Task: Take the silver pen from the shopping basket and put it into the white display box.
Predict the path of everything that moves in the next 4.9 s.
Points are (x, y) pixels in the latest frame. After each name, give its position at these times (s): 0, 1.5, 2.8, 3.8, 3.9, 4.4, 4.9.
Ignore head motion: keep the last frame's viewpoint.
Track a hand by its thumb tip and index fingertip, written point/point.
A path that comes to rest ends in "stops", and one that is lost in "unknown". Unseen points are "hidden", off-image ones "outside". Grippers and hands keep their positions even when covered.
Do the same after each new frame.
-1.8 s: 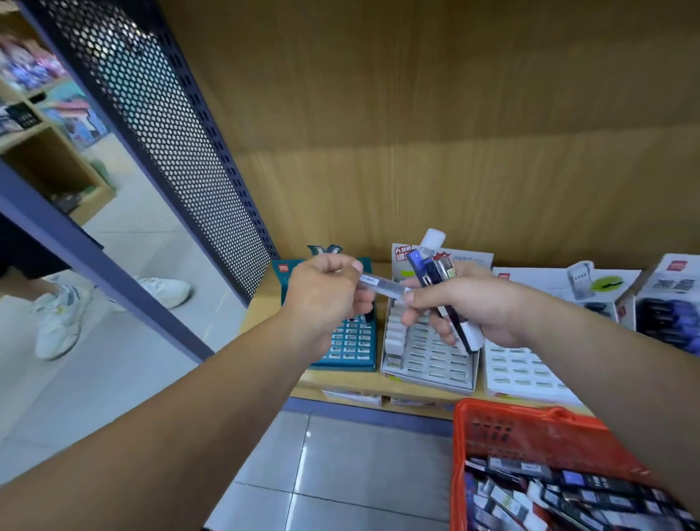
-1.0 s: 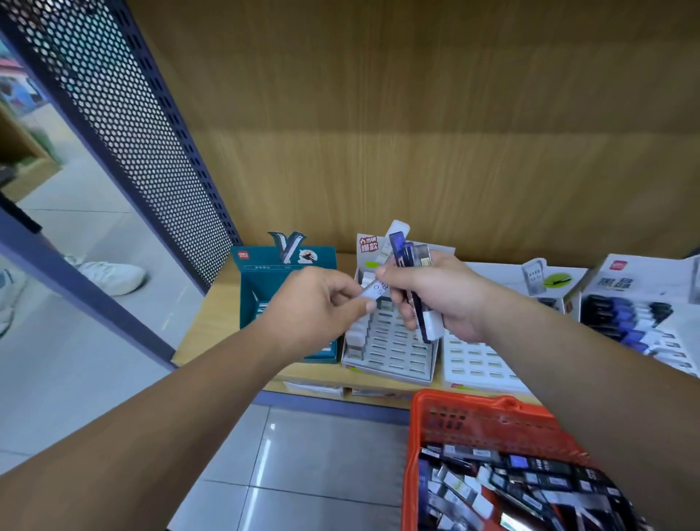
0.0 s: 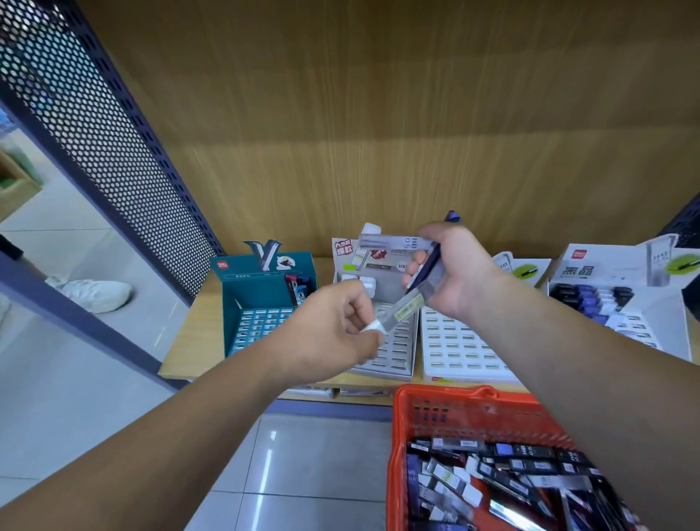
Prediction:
silver lead refill case: (392, 242) (407, 311) (406, 296) (534, 334) (563, 326) (687, 326) (638, 305)
clear case with white cap: (396, 314) (361, 298) hidden (366, 301) stops
dark red case with blue cap: (432, 257) (450, 306) (452, 290) (577, 294) (610, 282) outside (684, 285)
left hand: (380, 333)/(364, 324) (356, 293)/(365, 296) (403, 313)/(387, 316) (463, 347)/(477, 351) (480, 343)/(490, 356) (590, 402)/(595, 383) (583, 401)/(588, 384)
right hand: (412, 238)/(416, 244) (425, 290)/(437, 292) (408, 274)/(417, 280) (553, 311)/(567, 314) (576, 298)/(586, 302) outside (664, 295)/(679, 300)

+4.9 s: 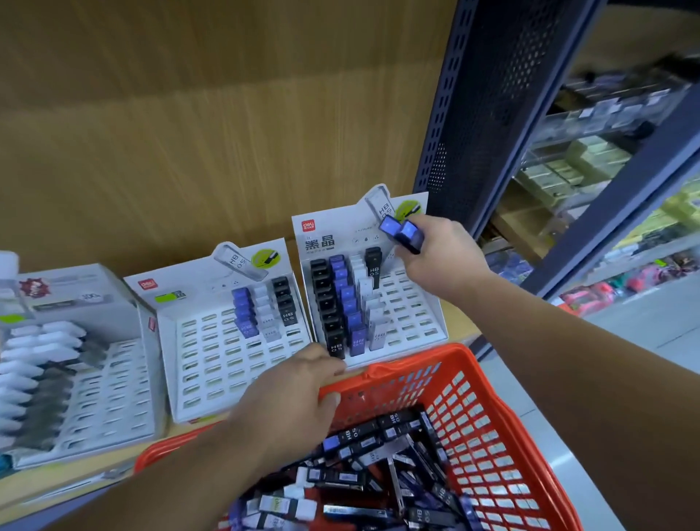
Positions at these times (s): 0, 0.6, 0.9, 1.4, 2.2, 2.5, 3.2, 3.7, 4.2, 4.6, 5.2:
blue lead refill case: hidden hidden hidden (321, 246) (257, 283) (243, 288) (287, 310) (425, 274) (402, 252) stops
dark red case with blue cap: (410, 233) (402, 245) (400, 239) (377, 284) (303, 309) (302, 311) (291, 263) (481, 281) (420, 234) (422, 240) (417, 243)
left hand: (343, 386)/(352, 362) (339, 350)/(333, 383) (341, 353)/(343, 376) (275, 293)/(287, 295) (233, 273)/(233, 268) (211, 275)/(222, 275) (253, 267)/(238, 296) (278, 365)/(279, 388) (325, 345)/(329, 348) (324, 334)/(329, 338) (319, 320)/(328, 322)
right hand: (401, 247)/(408, 250) (405, 256)/(391, 239) (393, 250)/(384, 224) (318, 286)/(316, 287) (237, 315)/(233, 329) (231, 318)/(232, 326) (259, 291)/(269, 289) (442, 265)/(446, 257) (406, 242)/(408, 239) (413, 251)/(411, 244) (408, 251)/(406, 244)

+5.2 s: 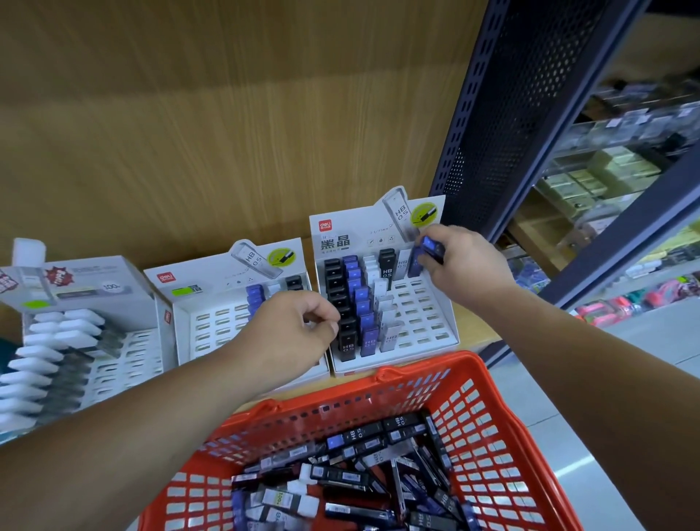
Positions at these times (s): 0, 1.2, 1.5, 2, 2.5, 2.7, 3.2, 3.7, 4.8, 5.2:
blue lead refill case: hidden (414, 246) (382, 244) (381, 283) (404, 264) (420, 251) (420, 270) stops
dark red case with blue cap: (432, 249) (355, 256) (369, 298) (390, 292) (472, 281) (491, 291) (492, 300) (478, 287) outside outside
silver lead refill case: hidden (423, 288) (440, 298) (469, 316) (500, 334) (504, 337) (512, 342) (517, 336) (137, 440) outside
left hand: (331, 322)/(341, 324) (356, 285)/(358, 289) (347, 260)/(335, 291) (365, 265)/(365, 271) (373, 248)/(376, 248) (402, 237)/(402, 226) (414, 253)/(417, 252) (425, 241)/(432, 240) outside outside
right hand: (423, 256)/(421, 249) (385, 210)/(364, 236) (352, 247)/(360, 277) (374, 300)/(382, 301) (432, 262)/(445, 283) (461, 273)/(471, 285) (478, 287)/(461, 293) (466, 287)/(454, 292) (82, 360)/(71, 432) outside

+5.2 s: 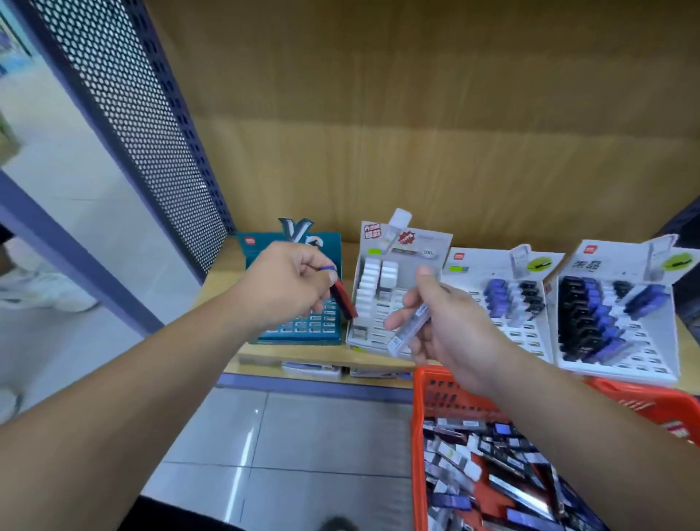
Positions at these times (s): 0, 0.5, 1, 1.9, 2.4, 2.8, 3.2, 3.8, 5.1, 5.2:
dark red case with blue cap: (340, 296) (300, 287) (312, 280) (323, 284) (322, 282) (319, 282) (320, 286) (327, 296) stops
silver lead refill case: (412, 326) (369, 309) (361, 306) (368, 309) (359, 307) (356, 319) (363, 315) (349, 339) (357, 337) (357, 337)
left hand: (329, 274)/(334, 281) (284, 269)/(293, 272) (305, 273)/(311, 273) (314, 276)/(324, 275) (312, 270)/(318, 273) (310, 271)/(318, 271) (316, 280)/(324, 278) (319, 287)/(326, 287) stops
right hand: (418, 270)/(407, 304) (353, 295)/(366, 308) (358, 292)/(367, 305) (370, 291)/(374, 304) (358, 288)/(367, 303) (350, 300)/(356, 310) (360, 293)/(365, 306) (339, 320)/(348, 334) (344, 316)/(359, 329) (344, 315)/(360, 328)

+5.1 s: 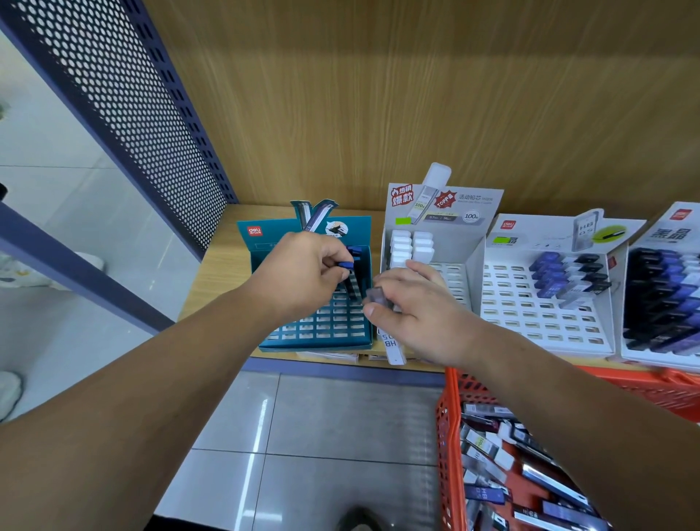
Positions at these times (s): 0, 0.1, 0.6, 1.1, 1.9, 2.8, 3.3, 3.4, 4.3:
silver lead refill case: (386, 327) (385, 328) (375, 314) (426, 278) (657, 309) (695, 272) (679, 277) (678, 276) (688, 271)
left hand: (341, 269)/(351, 267) (340, 269)/(349, 268) (348, 274)/(352, 266) (393, 279)/(390, 270) (622, 271)/(655, 279) (679, 312)/(666, 293) (682, 314)/(660, 295) (683, 314)/(661, 295) (651, 426)/(647, 429)
right hand: (369, 302)/(388, 318) (369, 300)/(389, 317) (361, 290)/(383, 306) (442, 282)/(436, 281) outside outside outside outside outside

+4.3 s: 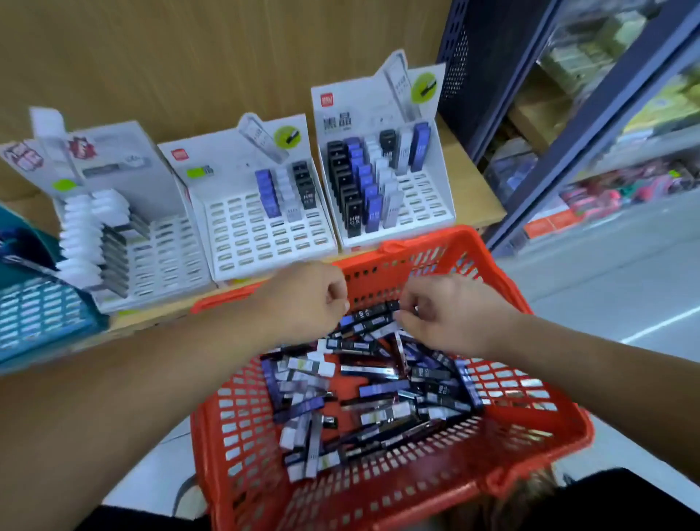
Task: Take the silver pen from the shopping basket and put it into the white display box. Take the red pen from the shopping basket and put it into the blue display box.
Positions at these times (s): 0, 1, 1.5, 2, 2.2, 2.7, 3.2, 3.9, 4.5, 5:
bunch of white and silver cases: hidden hidden hidden (330, 362) (331, 359) (334, 364) (332, 352) (277, 331) (282, 324) (262, 305)
bunch of dark lead cases: hidden (404, 336) (404, 336) (399, 333) (400, 329) (410, 339) (405, 335) (391, 249) (369, 243) (386, 253)
left hand: (347, 300)/(343, 304) (334, 391)/(311, 332) (335, 392)/(313, 352) (331, 390)/(316, 374) (326, 383)/(318, 372) (343, 395)/(335, 383) (344, 387)/(334, 371) (341, 357)/(323, 330) (343, 353)/(336, 328) (320, 301)/(313, 290)
right hand: (394, 314)/(406, 309) (375, 360)/(427, 333) (378, 352)/(424, 332) (388, 368)/(397, 349) (402, 358)/(403, 343) (421, 367)/(416, 357) (405, 371)/(413, 365) (345, 294)/(362, 296) (325, 285)/(339, 297) (342, 285)/(342, 303)

